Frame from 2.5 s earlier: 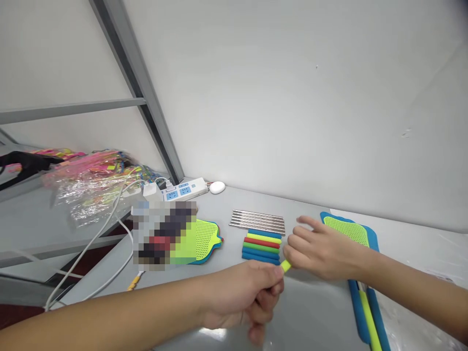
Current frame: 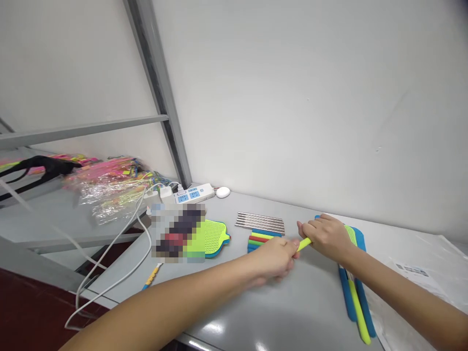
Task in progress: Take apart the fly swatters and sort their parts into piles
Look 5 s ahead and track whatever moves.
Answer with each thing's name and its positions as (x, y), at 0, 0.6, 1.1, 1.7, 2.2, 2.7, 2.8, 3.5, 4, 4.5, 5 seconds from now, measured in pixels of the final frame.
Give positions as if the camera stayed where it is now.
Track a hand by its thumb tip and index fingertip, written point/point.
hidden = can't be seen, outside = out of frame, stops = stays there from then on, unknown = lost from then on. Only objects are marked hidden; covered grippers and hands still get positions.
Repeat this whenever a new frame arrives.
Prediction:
lime green handle grip: (300, 247) (300, 233) (298, 248) (299, 236) (298, 235) (300, 259) (297, 252) (282, 264) (281, 265) (262, 281) (283, 255)
telescopic metal rod: hidden hidden hidden hidden hidden hidden hidden hidden hidden (290, 288) (295, 276)
left hand: (300, 239)/(298, 262) (297, 238)/(291, 234) (300, 240)/(294, 261) (303, 239)/(296, 242) (300, 235)/(292, 250) (303, 254)/(298, 275) (298, 249)/(296, 272) (280, 265)/(270, 261) (278, 263)/(268, 281) (259, 283)/(260, 274) (278, 256)/(274, 254)
right hand: (302, 225)/(313, 237) (295, 222)/(309, 235) (292, 227)/(304, 234) (299, 220)/(311, 231) (292, 221)/(304, 228) (293, 231)/(306, 237) (294, 235)/(306, 241) (296, 268)/(308, 282) (295, 258)/(302, 263) (284, 288)/(306, 308) (287, 262)/(305, 280)

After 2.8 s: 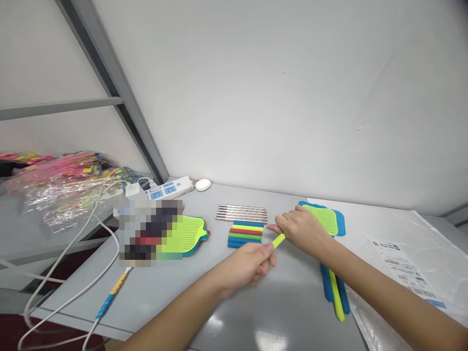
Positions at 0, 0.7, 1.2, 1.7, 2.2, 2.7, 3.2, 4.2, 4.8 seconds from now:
lime green handle grip: (275, 244) (259, 258) (257, 260) (235, 280) (258, 250) (270, 210) (261, 253) hidden (276, 254)
telescopic metal rod: hidden hidden hidden (264, 285) (269, 272) (275, 259) (280, 247) hidden hidden
left hand: (274, 242)/(273, 266) (256, 260)/(248, 256) (251, 260)/(243, 278) (232, 283)/(234, 273) (254, 251)/(250, 249) (263, 218)/(260, 217) (277, 247)/(259, 266) (260, 233)/(262, 233) (289, 249)/(272, 260)
right hand: (273, 227)/(286, 231) (272, 261)/(285, 274) (273, 250)/(279, 255) (257, 286)/(280, 303) (260, 258)/(280, 274) (273, 217)/(286, 222) (277, 243)/(290, 245) (275, 224)/(280, 232) (270, 224)/(286, 235)

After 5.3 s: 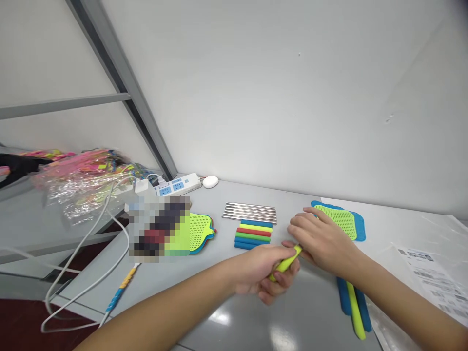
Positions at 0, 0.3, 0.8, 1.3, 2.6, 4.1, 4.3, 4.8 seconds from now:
lime green handle grip: (285, 263) (282, 239) (269, 235) (273, 237) (281, 240) (249, 272) (257, 286) (265, 279)
telescopic metal rod: hidden (303, 222) (300, 228) (295, 239) hidden hidden hidden hidden
left hand: (298, 252)/(291, 272) (288, 239)/(284, 256) (278, 239)/(273, 248) (279, 243)/(273, 240) (285, 244)/(271, 238) (244, 280)/(241, 264) (254, 289)/(249, 277) (264, 288)/(249, 289)
right hand: (290, 237)/(294, 235) (313, 221)/(308, 215) (314, 221)/(317, 239) (293, 241)/(290, 239) (293, 247)/(305, 263) (273, 291)/(286, 314) (262, 296)/(278, 320) (279, 284)/(292, 295)

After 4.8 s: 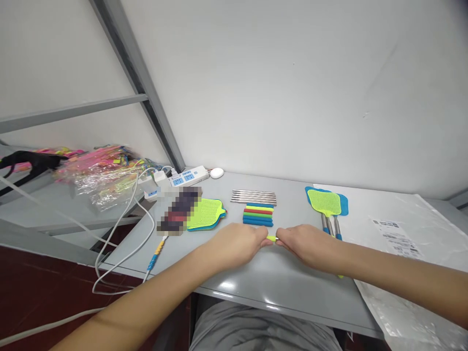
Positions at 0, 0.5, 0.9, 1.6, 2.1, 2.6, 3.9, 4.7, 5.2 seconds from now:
lime green handle grip: (269, 239) (227, 253) (262, 241) (259, 227) (262, 225) (259, 223) stops
telescopic metal rod: hidden (314, 210) (292, 213) (300, 204) (289, 221) (281, 237) (280, 232) (258, 185) (248, 187)
left hand: (269, 242)/(258, 246) (241, 243)/(229, 262) (266, 238)/(265, 240) (253, 230)/(257, 231) (254, 225)/(256, 227) (254, 227)/(256, 220) (250, 242)/(253, 240) (269, 238)/(264, 245) (263, 236)/(262, 238)
right hand: (280, 241)/(290, 248) (330, 211)/(331, 218) (310, 212)/(301, 209) (306, 213)/(301, 214) (303, 222)/(298, 222) (301, 231)/(294, 231) (301, 227)/(298, 229) (260, 191)/(255, 188) (247, 185)/(248, 187)

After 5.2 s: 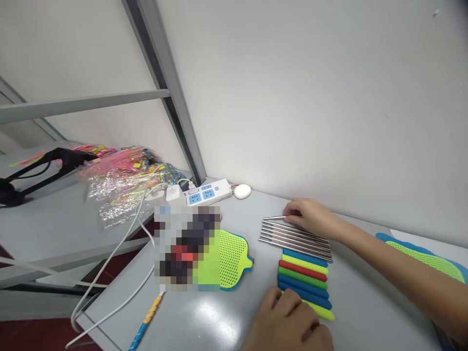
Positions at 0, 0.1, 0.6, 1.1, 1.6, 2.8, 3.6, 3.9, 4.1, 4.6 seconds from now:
telescopic metal rod: (285, 217) (286, 217) (289, 222) (294, 224) stops
lime green swatter head: (426, 261) (426, 261) (426, 261) (426, 261) (426, 261) (426, 261) (398, 216) (380, 224) (336, 267) (347, 282)
metal rod with lime green grip: outside outside outside outside outside outside (427, 330) outside (411, 322) (416, 330)
left hand: (321, 332)/(320, 339) (322, 331)/(319, 338) (316, 333)/(320, 340) (325, 346)/outside outside outside outside outside/(406, 345) (400, 312)/(370, 282) outside/(365, 254)
right hand: (286, 217)/(286, 219) (287, 218)/(287, 220) (293, 221)/(291, 228) (382, 264)/(367, 257) (438, 281)/(418, 263) (375, 264)/(397, 278) (426, 264)/(423, 283) (459, 300)/(433, 314) (424, 328)/outside (441, 338)/outside

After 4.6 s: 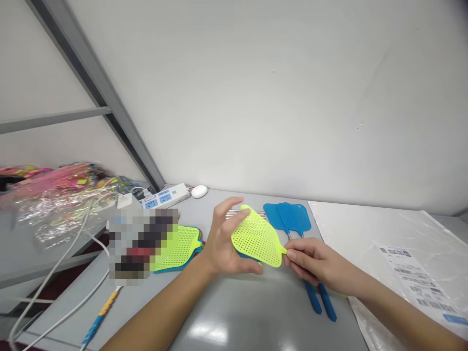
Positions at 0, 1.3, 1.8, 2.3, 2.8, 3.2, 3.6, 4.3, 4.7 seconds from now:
lime green swatter head: (257, 238) (244, 255) (173, 258) (181, 255) (182, 253) (181, 253) (181, 252) (174, 251) (174, 251)
metal rod with lime green grip: (294, 255) (319, 245) (228, 232) (232, 229) (246, 234) (239, 224) (249, 232) (253, 230) (298, 229)
left hand: (261, 269)/(247, 213) (239, 223)/(240, 222) (158, 298)/(160, 265) (178, 284)/(183, 259) (183, 282)/(183, 259) (182, 276)/(184, 261) (185, 283)/(180, 258) (187, 278)/(188, 259) (289, 247)/(284, 237)
right hand: (288, 249)/(291, 269) (288, 256)/(270, 248) (205, 247)/(187, 249) (199, 250)/(188, 244) (205, 259)/(200, 243) (199, 264)/(195, 237) (201, 265)/(212, 250) (210, 244)/(213, 248) (322, 199)/(296, 209)

